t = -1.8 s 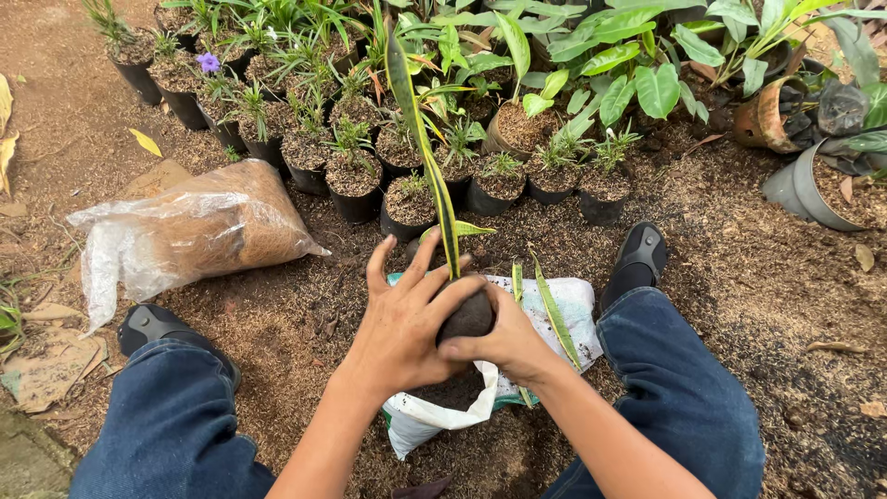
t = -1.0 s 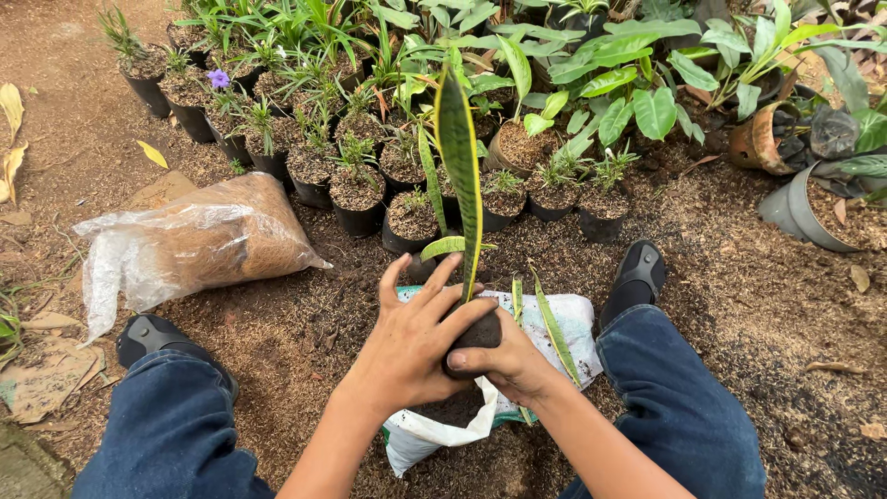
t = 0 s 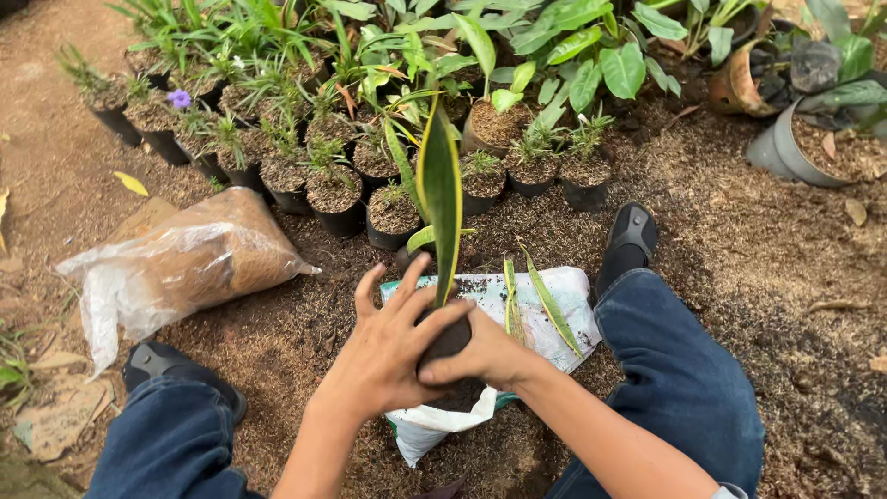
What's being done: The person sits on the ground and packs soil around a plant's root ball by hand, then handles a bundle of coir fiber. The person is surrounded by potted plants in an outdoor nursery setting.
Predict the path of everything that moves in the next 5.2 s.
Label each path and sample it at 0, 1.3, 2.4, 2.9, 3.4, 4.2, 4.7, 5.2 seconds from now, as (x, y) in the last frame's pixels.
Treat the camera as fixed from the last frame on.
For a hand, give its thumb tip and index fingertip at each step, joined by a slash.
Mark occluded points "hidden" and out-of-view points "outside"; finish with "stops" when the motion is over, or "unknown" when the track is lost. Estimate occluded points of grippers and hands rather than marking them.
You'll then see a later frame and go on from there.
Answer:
soil ball with snake plant leaf: (446, 338) (470, 275) (444, 259) stops
white sack of soil: (441, 412) (441, 412) (441, 412) (432, 375) (432, 372) (428, 366) (365, 422) (329, 464)
left hand: (442, 388)/(466, 305) (443, 389)/(439, 335) (416, 382)/(404, 339) (373, 409)/(361, 364) (367, 410)/(353, 377) (386, 383)/(365, 365) (295, 449)/(284, 439) (262, 462)/(261, 458)
right hand: (429, 378)/(412, 316) (447, 280)/(472, 263) (450, 282)/(469, 273) (472, 318)/(476, 312) (476, 362)/(477, 349) (451, 349)/(463, 319) (403, 372)/(407, 356) (362, 423)/(367, 404)

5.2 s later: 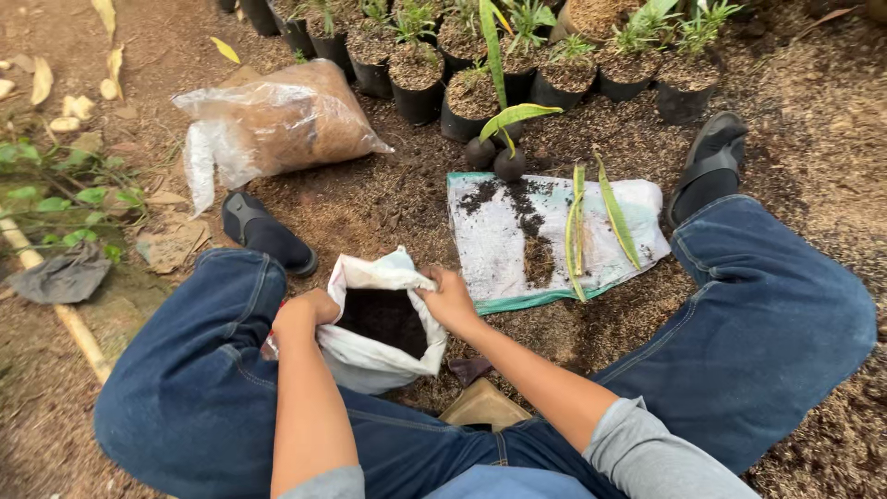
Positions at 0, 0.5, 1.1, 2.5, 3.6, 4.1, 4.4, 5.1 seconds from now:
white sack of soil: (383, 324) (432, 260) (379, 161) (365, 159) stops
clear plastic bag of coir: (281, 122) (281, 122) (281, 122) (264, 113) (251, 108) (247, 46) (385, 84) (482, 246)
left hand: (327, 310)/(325, 310) (378, 259)/(384, 250) (322, 149)/(320, 139) (235, 151)/(242, 152) (245, 143)/(254, 134) (247, 128)/(237, 107) (364, 171)/(356, 138) (452, 194)/(434, 192)
right hand: (416, 289)/(422, 275) (469, 227)/(471, 213) (423, 133)/(423, 115) (237, 108)/(223, 68) (260, 76)/(283, 69) (321, 56)/(325, 60) (480, 133)/(478, 136) (558, 293)/(551, 246)

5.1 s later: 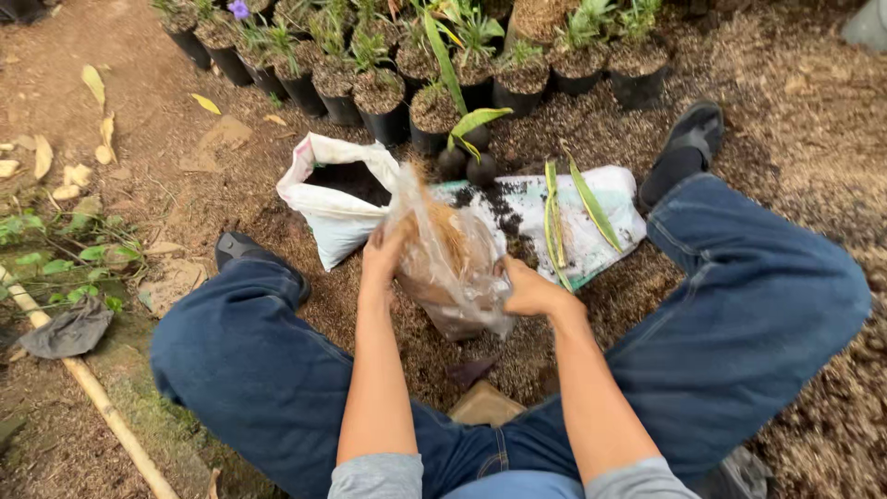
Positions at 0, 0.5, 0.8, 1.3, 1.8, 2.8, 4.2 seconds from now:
clear plastic bag of coir: (446, 263) (443, 261) (443, 266) (437, 247) (441, 241) (453, 268) (419, 275)
left hand: (393, 222)/(384, 220) (383, 225)/(399, 226) (384, 230)/(401, 226) (392, 231)/(411, 216) (299, 237)/(278, 205) (423, 344)/(428, 300) (435, 283)/(445, 257)
right hand: (505, 302)/(497, 258) (511, 285)/(523, 244) (453, 265)/(466, 210) (443, 281)/(432, 262) (437, 288)/(423, 252) (504, 323)/(504, 239) (460, 315)/(445, 271)

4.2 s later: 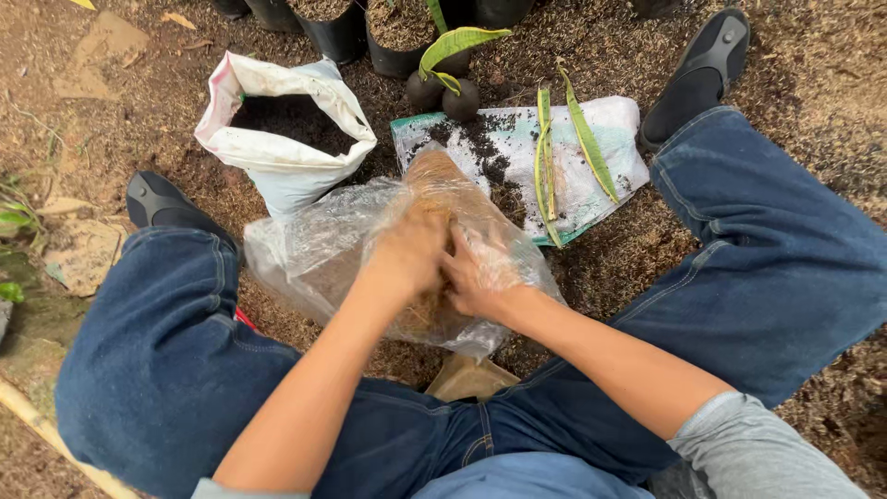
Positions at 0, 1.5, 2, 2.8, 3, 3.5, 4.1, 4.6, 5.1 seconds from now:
clear plastic bag of coir: (413, 261) (423, 261) (424, 256) (418, 255) (415, 256) (405, 245) (398, 255) (375, 246) (337, 245)
bundle of brown coir fiber: hidden hidden (461, 250) (458, 234) (460, 236) (467, 225) (474, 235) (520, 175) (427, 202)
left hand: (432, 268)/(441, 233) (421, 267)/(436, 219) (426, 269)/(442, 216) (436, 258)/(443, 197) (426, 256)/(439, 213) (428, 262)/(426, 201) (432, 264)/(430, 221) (417, 243)/(427, 178) (404, 211)/(390, 177)
right hand: (459, 298)/(440, 247) (463, 296)/(460, 229) (498, 258)/(472, 225) (473, 247)/(458, 211) (496, 242)/(471, 208) (481, 239)/(484, 175) (486, 245)/(483, 206) (532, 208)/(528, 130) (472, 202)/(477, 164)

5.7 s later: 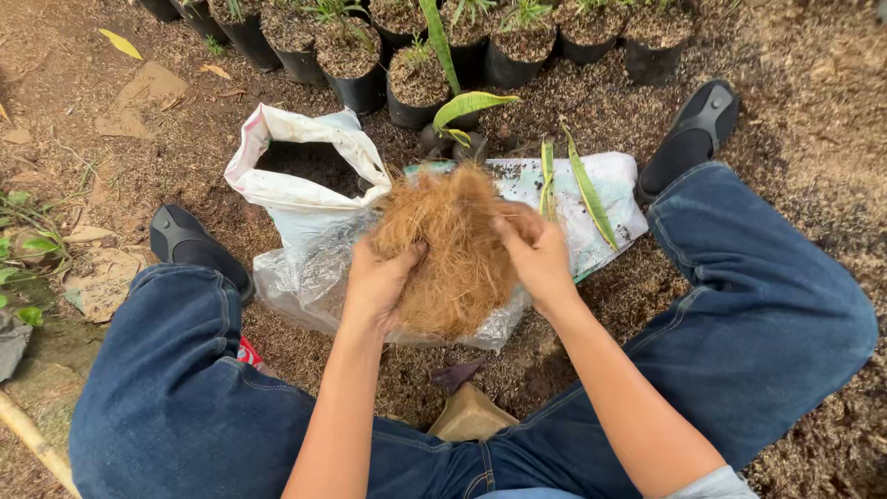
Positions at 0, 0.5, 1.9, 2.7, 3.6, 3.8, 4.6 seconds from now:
bundle of brown coir fiber: (446, 243) (447, 242) (438, 248) (452, 259) (455, 224) (455, 220) (451, 228)
left hand: (426, 247)/(418, 215) (424, 253)/(404, 209) (418, 231)/(398, 206) (437, 237)/(412, 207) (406, 217)/(382, 201) (414, 224)/(395, 200) (443, 236)/(430, 213)
right hand: (493, 225)/(493, 205) (480, 244)/(508, 208) (474, 262)/(458, 232) (484, 227)/(486, 215) (481, 233)/(503, 209) (479, 240)/(485, 217) (485, 231)/(489, 216)

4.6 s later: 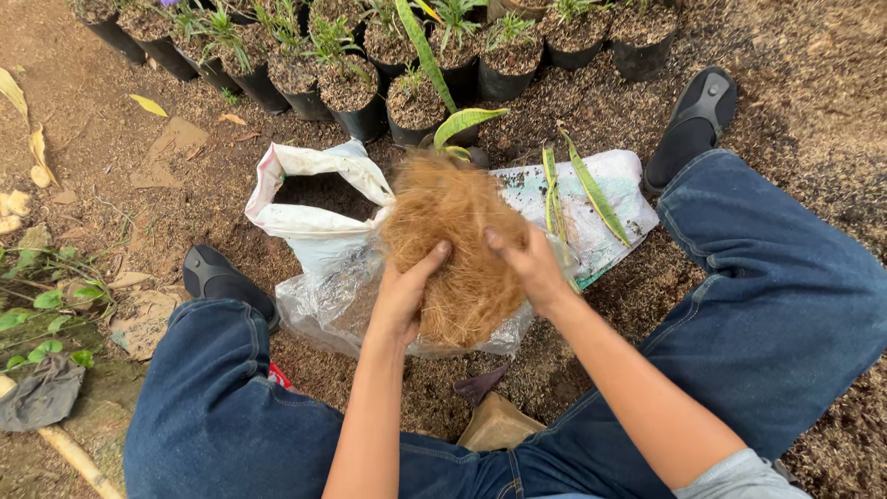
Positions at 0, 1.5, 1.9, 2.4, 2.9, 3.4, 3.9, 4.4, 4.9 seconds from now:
bundle of brown coir fiber: (453, 238) (464, 247) (464, 262) (456, 242) (462, 234) (474, 237) (465, 242) (468, 238) (468, 261)
left hand: (444, 248)/(431, 226) (457, 247)/(439, 229) (431, 227)/(430, 216) (449, 242)/(432, 223) (472, 259)/(437, 224) (441, 248)/(401, 207) (456, 261)/(441, 237) (460, 266)/(438, 235) (428, 241)/(405, 218)
right hand: (485, 238)/(491, 222) (485, 242)/(498, 212) (478, 255)/(480, 229) (484, 255)/(484, 219) (494, 243)/(494, 221) (501, 218)/(512, 209) (499, 219)/(508, 214) (507, 216)/(512, 202) (483, 256)/(499, 201)

